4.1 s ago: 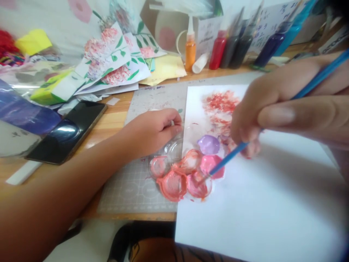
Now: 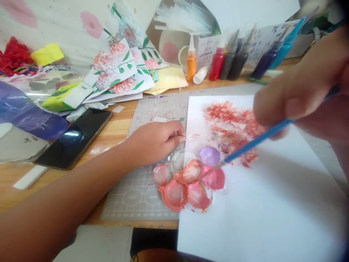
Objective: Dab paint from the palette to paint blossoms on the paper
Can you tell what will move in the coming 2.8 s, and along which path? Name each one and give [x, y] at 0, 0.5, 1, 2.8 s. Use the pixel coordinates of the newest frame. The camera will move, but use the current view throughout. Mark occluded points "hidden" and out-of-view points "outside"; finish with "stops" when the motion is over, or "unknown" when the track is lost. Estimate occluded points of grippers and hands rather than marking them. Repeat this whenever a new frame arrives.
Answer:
blue paintbrush: hidden hidden [264, 115] [252, 139]

